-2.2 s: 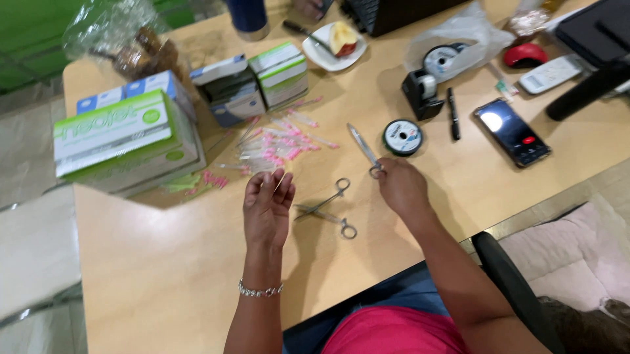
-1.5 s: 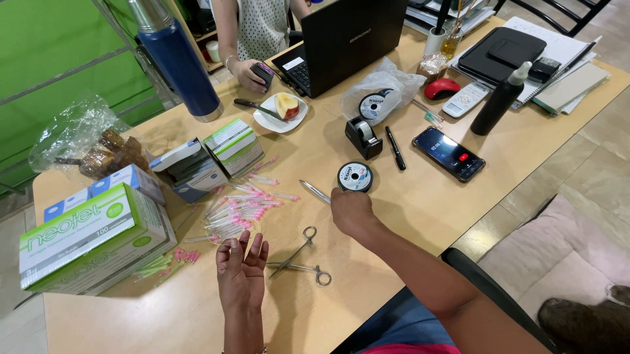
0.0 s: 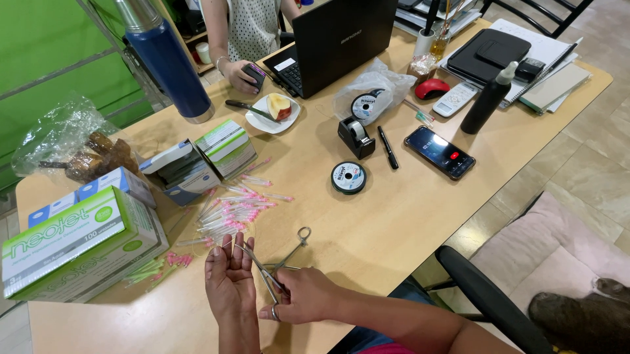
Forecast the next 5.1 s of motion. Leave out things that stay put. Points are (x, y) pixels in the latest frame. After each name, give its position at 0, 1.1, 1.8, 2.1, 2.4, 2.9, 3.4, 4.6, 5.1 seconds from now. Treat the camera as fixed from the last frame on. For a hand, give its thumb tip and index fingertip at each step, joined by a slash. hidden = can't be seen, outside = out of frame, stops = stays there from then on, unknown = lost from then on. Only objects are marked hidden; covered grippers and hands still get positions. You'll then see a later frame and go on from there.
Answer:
straight steel scissors: (263, 271) (270, 280) (256, 266) (253, 264) (291, 209) (303, 195) stops
small needle with yellow thread: (236, 246) hidden (216, 247) (217, 245) (228, 247) (245, 251) (262, 255) (268, 255) (268, 255)
left hand: (217, 249)/(220, 252) (214, 254)/(213, 256) (207, 253)/(208, 257) (206, 252)/(209, 257) (211, 250)/(214, 251) (250, 247)/(253, 244) (257, 250)/(261, 248) (265, 251)/(267, 248) (263, 250)/(266, 248)
right hand: (262, 314)/(284, 296) (261, 314)/(271, 295) (248, 303)/(263, 291) (246, 301)/(259, 293) (297, 246)/(303, 233) (307, 209)/(312, 207) (250, 240)/(253, 241) (257, 237)/(260, 239) (257, 234)/(261, 236)

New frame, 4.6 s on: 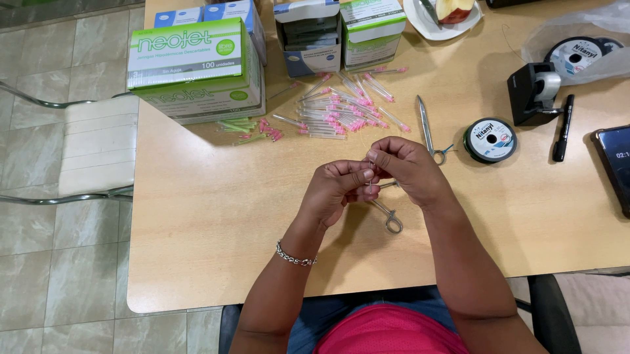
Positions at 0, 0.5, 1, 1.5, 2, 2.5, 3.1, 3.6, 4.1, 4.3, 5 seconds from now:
curved steel forceps: (379, 203) (379, 203) (379, 203) (379, 203) (379, 203) (379, 203) (379, 200) (378, 200) (380, 210) (379, 209) (369, 174)
small needle with yellow thread: (371, 177) (371, 178) (367, 178) (367, 179) (369, 177) (370, 170) (309, 133) (288, 128) (303, 131) (306, 133) (362, 154)
left hand: (372, 172)/(372, 170) (371, 171)/(372, 169) (368, 171)/(370, 169) (369, 170)/(370, 167) (365, 171)/(368, 174) (360, 176)/(364, 168) (308, 143)/(308, 134) (287, 137)/(286, 129) (305, 141)/(304, 133) (309, 142)/(308, 134) (360, 166)/(358, 156)
right hand: (370, 152)/(370, 156) (372, 150)/(372, 154) (370, 153)/(368, 159) (371, 150)/(368, 157) (372, 163)/(372, 164) (378, 165)/(375, 159) (398, 229)/(394, 218) (402, 230)/(408, 185) (403, 226)/(405, 206) (403, 224)/(404, 209) (398, 206)/(359, 210)

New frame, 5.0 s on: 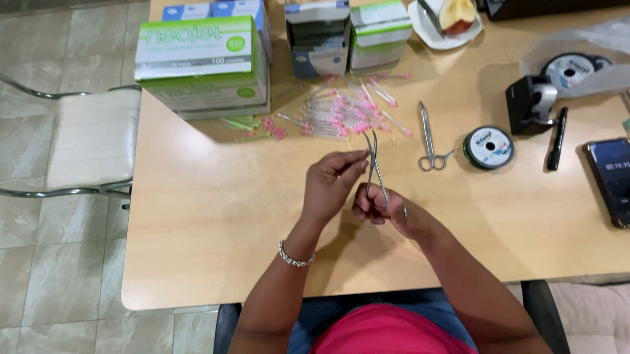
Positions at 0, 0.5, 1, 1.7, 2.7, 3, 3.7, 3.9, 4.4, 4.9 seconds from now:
curved steel forceps: (376, 171) (378, 173) (379, 175) (381, 176) (378, 177) (377, 176) (377, 179) (377, 177) (377, 178) (385, 193)
left hand: (367, 163)/(365, 153) (365, 167)/(367, 155) (363, 168)/(368, 155) (366, 167)/(370, 168) (365, 169)/(367, 161) (365, 170)/(368, 161) (364, 171)/(369, 163) (366, 171)/(370, 166) (364, 170)/(368, 163) (364, 169)/(365, 159)
right hand: (404, 203)/(363, 208) (410, 201)/(370, 212) (400, 201)/(379, 216) (405, 196)/(371, 215) (410, 194)/(370, 217) (407, 192)/(374, 217) (402, 190)/(378, 218) (400, 189)/(379, 219) (399, 192)/(381, 219) (376, 225)/(388, 226)

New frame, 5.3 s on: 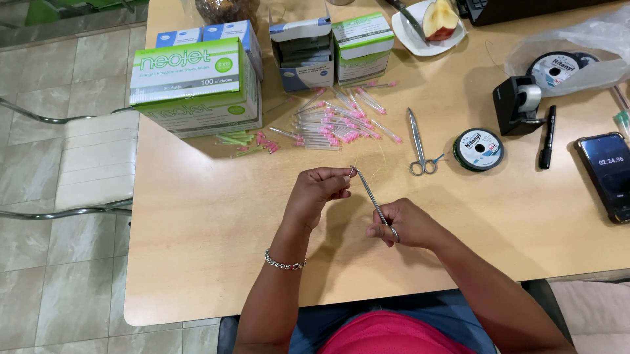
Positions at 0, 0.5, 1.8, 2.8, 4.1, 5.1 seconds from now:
curved steel forceps: (374, 202) (375, 203) (372, 204) (454, 222) (439, 161) (439, 161)
small needle with yellow thread: (352, 173) (352, 176) (350, 177) (264, 138) (364, 177) (368, 176)
left hand: (348, 179)/(350, 171) (350, 182)/(352, 172) (349, 182)/(351, 175) (263, 146)/(264, 139) (357, 183)/(360, 180) (359, 185)/(363, 183)
right hand: (364, 233)/(383, 237) (367, 235)/(382, 236) (363, 235)/(383, 236) (461, 263)/(464, 229) (378, 169)/(372, 175) (380, 167)/(373, 167)

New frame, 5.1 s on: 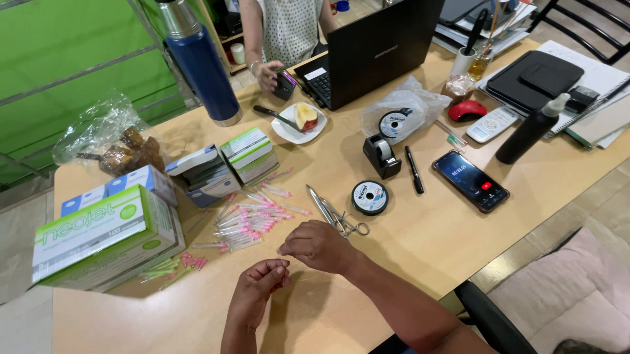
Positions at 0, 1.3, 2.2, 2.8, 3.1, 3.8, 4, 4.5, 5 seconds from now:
small needle with yellow thread: (285, 259) (282, 254) (282, 262) (273, 259) (273, 259) (280, 256) (289, 261) (243, 252) (294, 261)
left hand: (282, 269)/(286, 265) (283, 272)/(285, 255) (282, 279)/(285, 260) (277, 278)/(275, 258) (279, 283)/(276, 258) (278, 279)/(282, 255) (292, 281)/(292, 261) (254, 265)/(248, 251) (294, 279)/(298, 260)
right hand: (289, 247)/(280, 252) (286, 246)/(281, 246) (285, 252)/(283, 254) (284, 250)/(279, 248) (286, 254)/(282, 252) (289, 246)/(289, 247) (292, 244)/(289, 244) (285, 271)/(276, 272) (294, 242)/(292, 245)

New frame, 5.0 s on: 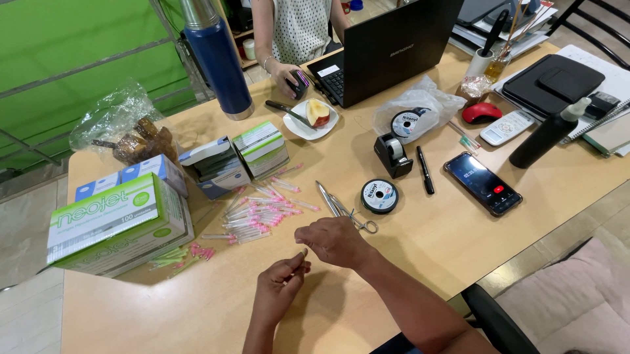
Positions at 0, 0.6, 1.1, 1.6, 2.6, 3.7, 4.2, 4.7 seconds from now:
small needle with yellow thread: (302, 255) (274, 244) (275, 243) (283, 245) (295, 265) (287, 255) stops
left hand: (301, 273)/(305, 255) (281, 259)/(276, 241) (279, 260)/(275, 243) (278, 260)/(285, 246) (298, 273)/(286, 262) (283, 263)/(286, 255) (285, 257)/(281, 250) (281, 259)/(281, 257)
right hand: (303, 235)/(301, 238) (293, 251)/(295, 253) (295, 254)/(301, 254) (295, 256)/(303, 259) (295, 276)/(277, 240) (290, 250)/(291, 251) stops

